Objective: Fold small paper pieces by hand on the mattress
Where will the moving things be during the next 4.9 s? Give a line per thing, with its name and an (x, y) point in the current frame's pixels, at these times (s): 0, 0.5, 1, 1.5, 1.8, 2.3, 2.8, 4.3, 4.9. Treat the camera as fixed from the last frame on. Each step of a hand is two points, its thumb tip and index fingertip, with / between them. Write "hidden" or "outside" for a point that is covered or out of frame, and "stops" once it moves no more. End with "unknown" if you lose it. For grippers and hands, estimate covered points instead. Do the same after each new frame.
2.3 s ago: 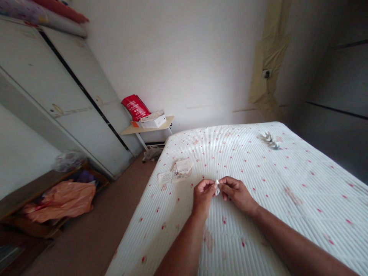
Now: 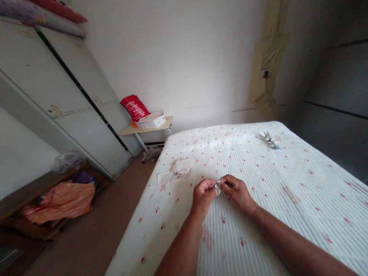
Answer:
left hand: (219, 190)/(217, 186) (219, 189)/(214, 178) (219, 191)/(213, 175) (213, 191)/(215, 182) (212, 192)/(216, 191) (213, 196)/(219, 190) (215, 196)/(218, 192) (209, 192)/(210, 187) (215, 194)/(214, 189)
right hand: (219, 183)/(221, 187) (218, 184)/(219, 187) (218, 186)/(219, 180) (228, 190)/(224, 191) (227, 189)/(224, 192) (227, 195)/(229, 198) (223, 189)/(222, 191) (228, 188)/(225, 192) (227, 189)/(226, 192)

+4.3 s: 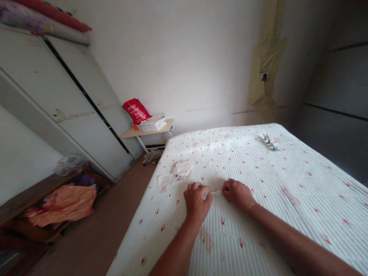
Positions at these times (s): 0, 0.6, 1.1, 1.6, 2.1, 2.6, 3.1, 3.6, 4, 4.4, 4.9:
left hand: (209, 194)/(210, 189) (216, 196)/(214, 192) (210, 191)/(212, 190) (216, 192)/(213, 190) (213, 193)/(213, 191) (212, 193)/(213, 192) (212, 193)/(213, 191) (210, 197)/(215, 194) (213, 198)/(216, 194) (214, 197)/(216, 194) (217, 198)/(216, 194)
right hand: (228, 190)/(226, 194) (228, 191)/(226, 194) (228, 191)/(226, 194) (225, 189)/(225, 191) (229, 189)/(227, 190) (223, 192)/(225, 189) (229, 192)/(224, 189) (233, 193)/(222, 194) (224, 196)/(221, 200) (224, 196)/(220, 200) (224, 196)/(221, 196)

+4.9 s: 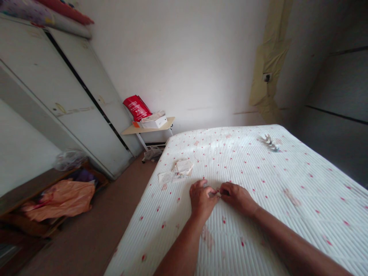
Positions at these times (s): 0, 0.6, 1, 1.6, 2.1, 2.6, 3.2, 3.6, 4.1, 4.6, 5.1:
small white folded paper: (219, 194) (219, 194) (219, 194) (224, 180) (225, 184) (224, 185) (224, 187) (224, 189) (226, 192) (226, 194) (219, 191)
left hand: (218, 197)/(216, 193) (213, 196)/(216, 191) (212, 195)/(215, 194) (223, 185)/(220, 186) (225, 187)/(226, 188) (222, 187)/(223, 190) (223, 189)/(221, 193) (225, 189)/(223, 192) (225, 190)/(223, 196) (222, 191)/(224, 196) (216, 187)/(216, 193)
right hand: (225, 195)/(222, 195) (228, 193)/(223, 190) (226, 195)/(224, 196) (228, 181)/(229, 181) (227, 184)/(229, 187) (226, 183)/(224, 178) (225, 185)/(228, 187) (225, 184)/(228, 188) (224, 184)/(225, 188) (224, 184)/(225, 191) (225, 193)/(220, 189)

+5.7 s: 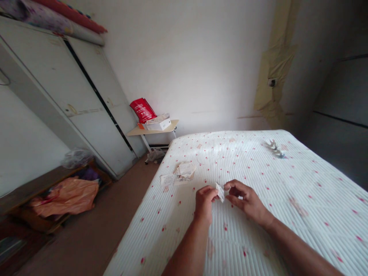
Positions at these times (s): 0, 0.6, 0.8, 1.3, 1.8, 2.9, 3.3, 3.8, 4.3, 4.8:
small white folded paper: (220, 192) (223, 187) (223, 187) (225, 191) (226, 193) (227, 195) (226, 194) (223, 189) stops
left hand: (217, 191)/(218, 197) (223, 190)/(225, 190) (222, 190)/(225, 190) (223, 190)/(226, 191) (223, 190)/(227, 192) (224, 191)/(228, 195) (225, 195)/(226, 197) (223, 193)/(224, 194) stops

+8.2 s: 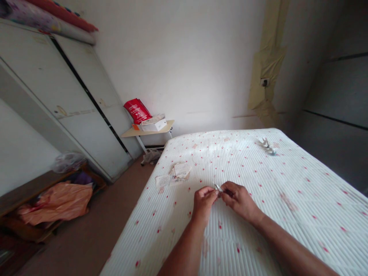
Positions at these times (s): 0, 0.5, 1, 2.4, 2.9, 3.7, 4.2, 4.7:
left hand: (218, 191)/(217, 197) (216, 194)/(219, 188) (218, 196)/(219, 193) (217, 196)/(217, 195) (214, 191)/(215, 192) (215, 197)/(212, 185) (216, 193)/(215, 197) (215, 193)/(218, 197)

